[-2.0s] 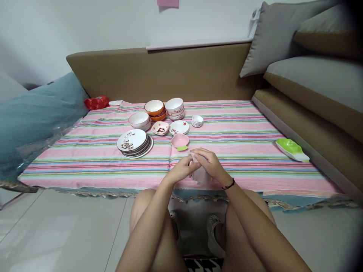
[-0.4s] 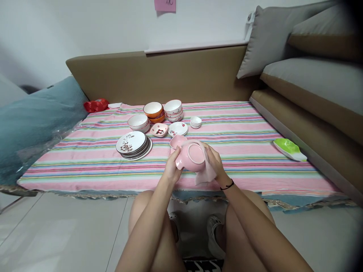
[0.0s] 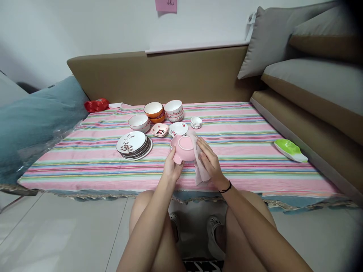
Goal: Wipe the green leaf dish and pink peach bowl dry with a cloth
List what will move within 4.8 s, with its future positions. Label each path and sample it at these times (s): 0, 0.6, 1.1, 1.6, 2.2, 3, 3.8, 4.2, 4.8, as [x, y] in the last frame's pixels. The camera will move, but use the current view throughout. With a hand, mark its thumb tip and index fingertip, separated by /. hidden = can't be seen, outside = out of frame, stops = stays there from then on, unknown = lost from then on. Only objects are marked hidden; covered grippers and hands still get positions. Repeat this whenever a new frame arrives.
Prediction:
pink peach bowl: [185, 148] [187, 149] [191, 153] [188, 158] stops
pale pinkish-grey cloth: [199, 162] [201, 162] [205, 166] [203, 168] [203, 169] [202, 166] [204, 167] [204, 167] [202, 169]
left hand: [176, 146]/[180, 143] [179, 144]/[182, 142] [182, 146]/[186, 146] [180, 147]/[182, 150] [178, 148]/[178, 152] stops
right hand: [202, 152]/[196, 140] [204, 152]/[200, 139] [207, 146]/[202, 143] [201, 153]/[200, 149] [199, 156]/[199, 152] [200, 154]/[197, 146] [205, 150]/[205, 148] [202, 153]/[202, 149] [198, 157]/[196, 152]

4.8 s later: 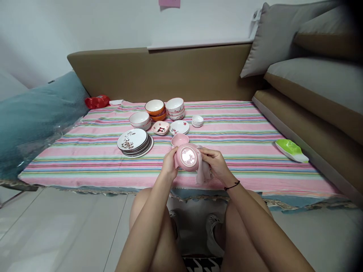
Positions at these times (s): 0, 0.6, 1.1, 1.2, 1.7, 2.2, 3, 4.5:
right hand: [199, 155]/[197, 150] [209, 147]/[209, 145] [207, 151]/[201, 149] [205, 149]/[199, 144] [200, 148]/[202, 157] [202, 148]/[209, 158] [209, 144]/[200, 148] [202, 153]/[200, 153]

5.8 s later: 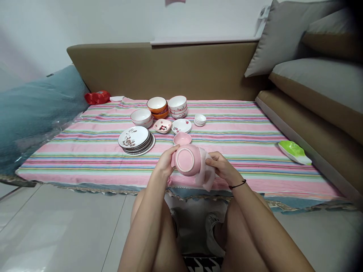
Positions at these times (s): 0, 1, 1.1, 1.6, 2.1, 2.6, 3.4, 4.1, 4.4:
right hand: [205, 161]/[206, 166] [204, 153]/[203, 157] [202, 156]/[203, 158] [203, 151]/[207, 160] [210, 154]/[206, 159] [208, 155]/[204, 160] [199, 162]/[203, 162] [208, 151]/[207, 156] [204, 155]/[206, 159]

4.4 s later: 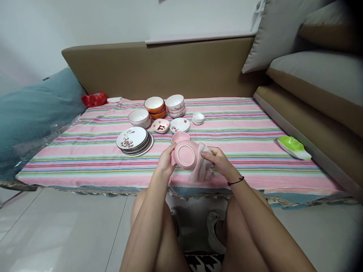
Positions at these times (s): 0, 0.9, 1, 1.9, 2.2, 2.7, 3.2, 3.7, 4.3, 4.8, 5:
pale pinkish-grey cloth: [202, 164] [203, 165] [203, 165] [202, 166] [202, 167] [192, 163] [197, 165] [193, 157] [195, 157] [191, 156] [190, 156]
left hand: [177, 143]/[178, 147] [178, 143]/[179, 147] [179, 143]/[179, 148] [185, 145]/[186, 148] [180, 145]/[181, 148] [183, 145]/[185, 150] [191, 147]/[188, 154] [176, 141]/[179, 144] [179, 141]/[180, 147] [175, 141]/[179, 144] [176, 140]/[180, 144]
right hand: [201, 154]/[204, 158] [199, 156]/[204, 158] [198, 156]/[204, 158] [195, 153]/[198, 139] [197, 150]/[196, 147] [194, 156]/[185, 150] [198, 146]/[193, 149] [209, 143]/[205, 142] [212, 142]/[210, 141] [205, 145]/[203, 143] [202, 149]/[200, 144]

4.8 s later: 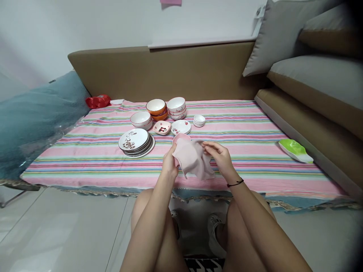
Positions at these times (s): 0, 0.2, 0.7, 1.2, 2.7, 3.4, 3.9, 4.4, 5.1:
pale pinkish-grey cloth: [192, 158] [192, 158] [191, 158] [190, 158] [187, 158] [188, 158] [190, 157] [198, 166] [198, 170]
left hand: [177, 143]/[180, 146] [177, 142]/[182, 145] [179, 141]/[186, 144] [178, 141]/[182, 144] [177, 142]/[175, 152] [176, 142]/[175, 152] [177, 143]/[177, 154] [184, 146]/[186, 157] [179, 145]/[184, 153]
right hand: [206, 147]/[204, 144] [203, 151]/[201, 146] [205, 150]/[204, 146] [205, 151]/[205, 149] [200, 155]/[198, 150] [202, 151]/[198, 147] [195, 152]/[192, 144] [199, 148]/[191, 143] [194, 154]/[188, 144]

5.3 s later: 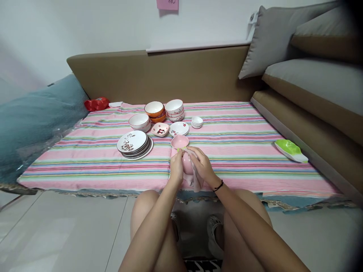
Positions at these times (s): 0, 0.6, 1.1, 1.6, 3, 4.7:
pink peach bowl: [188, 161] [184, 154] [188, 163] [180, 171] [192, 134] [197, 139]
pale pinkish-grey cloth: [195, 174] [195, 170] [199, 177] [189, 183] [199, 159] [198, 161]
left hand: [183, 149]/[185, 156] [175, 151]/[179, 151] [182, 150]/[184, 152] [173, 144]/[177, 159] [201, 138]/[190, 129] [202, 148]/[192, 130]
right hand: [191, 154]/[186, 147] [196, 155]/[192, 141] [194, 157]/[186, 148] [190, 151]/[191, 162] [213, 117]/[205, 117] [204, 124]/[195, 128]

